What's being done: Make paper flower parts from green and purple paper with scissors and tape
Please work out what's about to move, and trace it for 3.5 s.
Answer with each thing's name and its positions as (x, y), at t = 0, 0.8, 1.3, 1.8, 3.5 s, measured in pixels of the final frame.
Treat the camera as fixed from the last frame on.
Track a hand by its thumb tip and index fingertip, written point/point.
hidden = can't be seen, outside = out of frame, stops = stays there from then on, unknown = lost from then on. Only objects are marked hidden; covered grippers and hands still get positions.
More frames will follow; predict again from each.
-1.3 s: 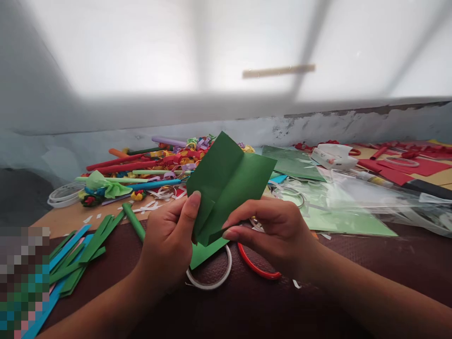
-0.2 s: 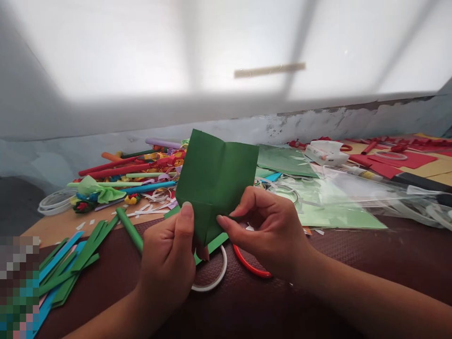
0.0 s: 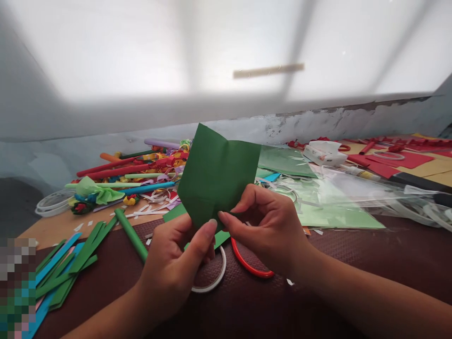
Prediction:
dark green folded paper: (215, 177) (217, 171) (217, 171) (219, 168) outside
left hand: (211, 218)/(209, 254) (213, 219)/(212, 258) (202, 214)/(213, 247) (212, 217)/(211, 252) (154, 303)/(136, 314)
right hand: (215, 223)/(241, 220) (215, 219)/(233, 194) (217, 212)/(233, 187) (221, 207)/(238, 165) outside

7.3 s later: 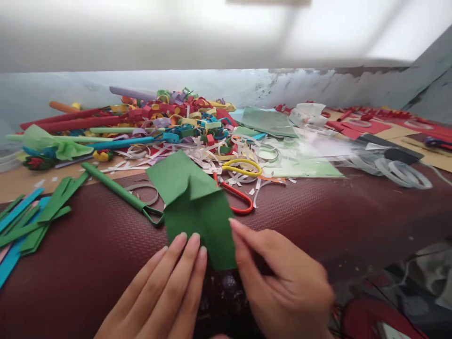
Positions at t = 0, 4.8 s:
right hand: (244, 238)/(231, 228) (256, 270)/(238, 262)

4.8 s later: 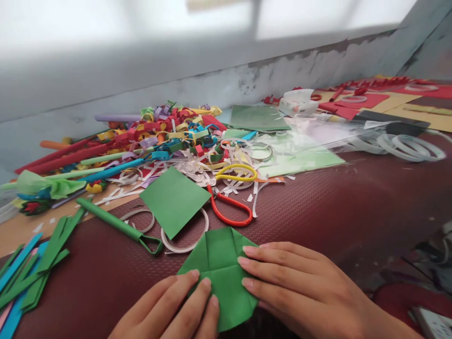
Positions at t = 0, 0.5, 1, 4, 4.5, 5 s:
dark green folded paper: (220, 276) (216, 247) (220, 246) hidden hidden (236, 269)
right hand: (261, 298)/(242, 288) (243, 276)/(238, 279) (251, 263)/(249, 274) (277, 298)/(260, 266) unknown

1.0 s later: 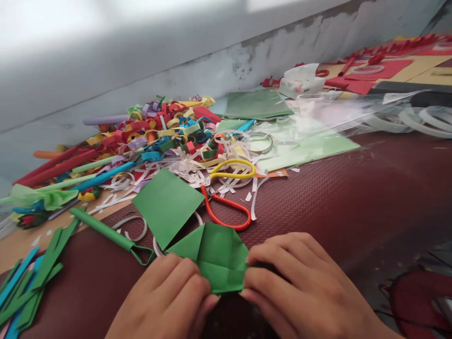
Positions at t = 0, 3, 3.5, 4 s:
dark green folded paper: (214, 258) hidden hidden (228, 294)
right hand: (249, 280)/(248, 288) (280, 318)/(260, 278) unknown

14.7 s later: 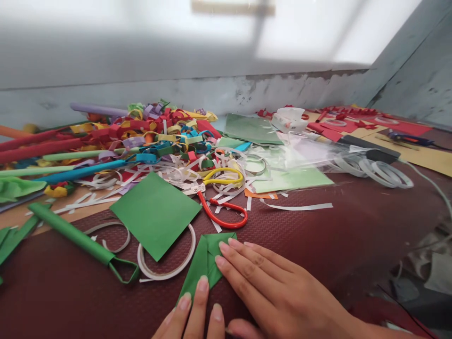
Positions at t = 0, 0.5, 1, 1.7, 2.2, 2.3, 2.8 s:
dark green folded paper: (208, 262) (212, 261) (183, 306) (145, 195) (148, 194) (149, 193) (156, 188)
right hand: (229, 319)/(217, 264) (233, 268)/(229, 260) (266, 322)/(237, 331) (160, 181)/(176, 204) (161, 203)/(177, 206) (173, 192)/(177, 174) (172, 197)/(189, 199)

